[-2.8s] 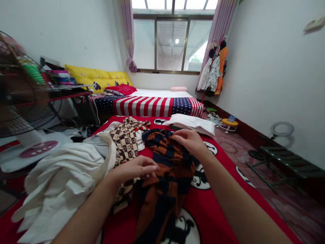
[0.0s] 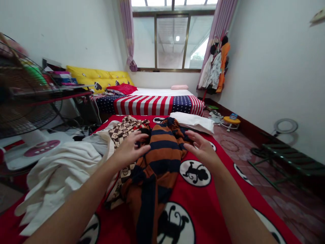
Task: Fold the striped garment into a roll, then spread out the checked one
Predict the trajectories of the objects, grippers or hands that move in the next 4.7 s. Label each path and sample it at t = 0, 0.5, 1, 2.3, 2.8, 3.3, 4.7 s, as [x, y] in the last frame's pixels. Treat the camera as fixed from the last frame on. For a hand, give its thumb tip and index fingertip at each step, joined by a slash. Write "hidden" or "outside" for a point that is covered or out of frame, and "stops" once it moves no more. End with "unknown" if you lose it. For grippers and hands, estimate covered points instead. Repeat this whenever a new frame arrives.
orange and navy striped T-shirt: [160, 161] [158, 158] [156, 149] [165, 182] [175, 180] [182, 173] [173, 169]
left hand: [149, 146]/[148, 135] [131, 177]/[130, 176] [111, 150]/[107, 147] outside [170, 171]/[174, 159] [179, 170]/[178, 158] [157, 131]/[156, 127]
right hand: [185, 145]/[186, 133] [171, 188]/[166, 180] [164, 162]/[159, 158] unknown

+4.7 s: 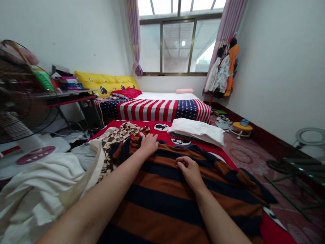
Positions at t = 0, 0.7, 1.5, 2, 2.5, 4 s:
orange and navy striped T-shirt: [173, 190] [175, 185] [181, 189] [180, 190] [181, 190] [177, 194]
left hand: [156, 140]/[156, 136] [158, 136]/[160, 134] [165, 149]/[167, 141] [168, 146]/[169, 148] [171, 148]/[169, 141] [176, 183]/[175, 166]
right hand: [178, 161]/[176, 160] [201, 149]/[204, 148] [200, 153]/[209, 145] [200, 155]/[202, 153] [200, 149]/[208, 142] [188, 156]/[195, 148]

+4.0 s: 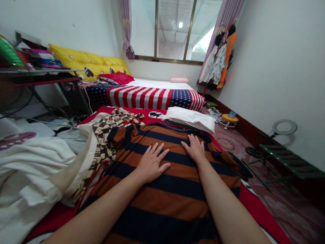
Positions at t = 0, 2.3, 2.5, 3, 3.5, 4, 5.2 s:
orange and navy striped T-shirt: [170, 175] hidden [172, 189] [174, 172] [172, 172] [170, 176] [171, 176]

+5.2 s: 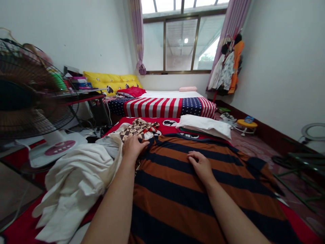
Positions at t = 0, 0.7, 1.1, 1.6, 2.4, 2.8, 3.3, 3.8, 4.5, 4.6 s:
orange and navy striped T-shirt: [190, 182] [189, 184] [190, 183] [193, 182] [194, 182] [192, 183] [190, 184] [191, 185] [201, 198] [200, 200]
left hand: [147, 143]/[140, 140] [132, 135]/[131, 128] [155, 126]/[156, 124] [165, 138]/[164, 137] [175, 138]/[174, 137] [181, 145]/[177, 137] [145, 149]/[138, 144] [138, 137]/[136, 135] [135, 228]/[127, 220] outside/[116, 237]
right hand: [190, 157]/[187, 157] [190, 157]/[186, 157] [190, 157]/[185, 158] [190, 157]/[186, 158] [189, 157]/[185, 158] [189, 157]/[185, 158] [188, 157]/[185, 158] [189, 157]/[185, 158] [187, 151]/[190, 150] [184, 154]/[190, 151]

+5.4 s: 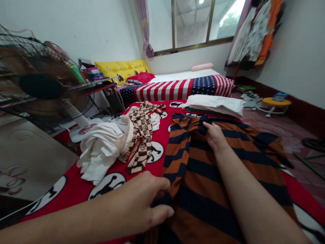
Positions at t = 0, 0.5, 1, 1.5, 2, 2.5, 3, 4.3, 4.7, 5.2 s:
orange and navy striped T-shirt: [213, 169] [215, 164] [212, 156] [211, 153] [211, 152] [210, 151] [207, 148] [208, 154] [207, 158] [210, 157]
left hand: [178, 220]/[174, 217] [194, 144]/[200, 141] [192, 139]/[191, 129] [193, 139]/[193, 131] [193, 139]/[192, 131] [193, 138]/[193, 131] [193, 138]/[193, 130] [192, 138]/[183, 127] [193, 138]/[183, 127] [195, 139]/[192, 130]
right hand: [202, 123]/[203, 120] [200, 128]/[204, 125] [213, 129]/[211, 125] [205, 129]/[203, 129] [205, 125]/[205, 126] [209, 121]/[210, 122] [185, 112]/[185, 113] [207, 118]/[208, 120] [208, 138]/[211, 142] [215, 132]/[212, 128]

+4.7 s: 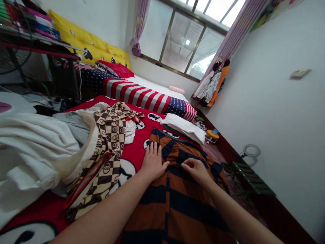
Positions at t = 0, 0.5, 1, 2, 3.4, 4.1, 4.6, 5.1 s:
orange and navy striped T-shirt: [179, 184] [181, 182] [181, 182] [181, 184] [172, 188] [173, 194] [170, 184] [174, 189]
left hand: [169, 161]/[160, 146] [171, 163]/[168, 151] [171, 163]/[168, 151] [174, 166]/[173, 156] [169, 156]/[169, 154] [174, 160]/[179, 158] [189, 166]/[190, 162] [187, 141]/[182, 137]
right hand: [183, 164]/[184, 167] [187, 157]/[185, 152] [191, 149]/[190, 149] [186, 159]/[189, 162] [198, 141]/[197, 138] outside unknown

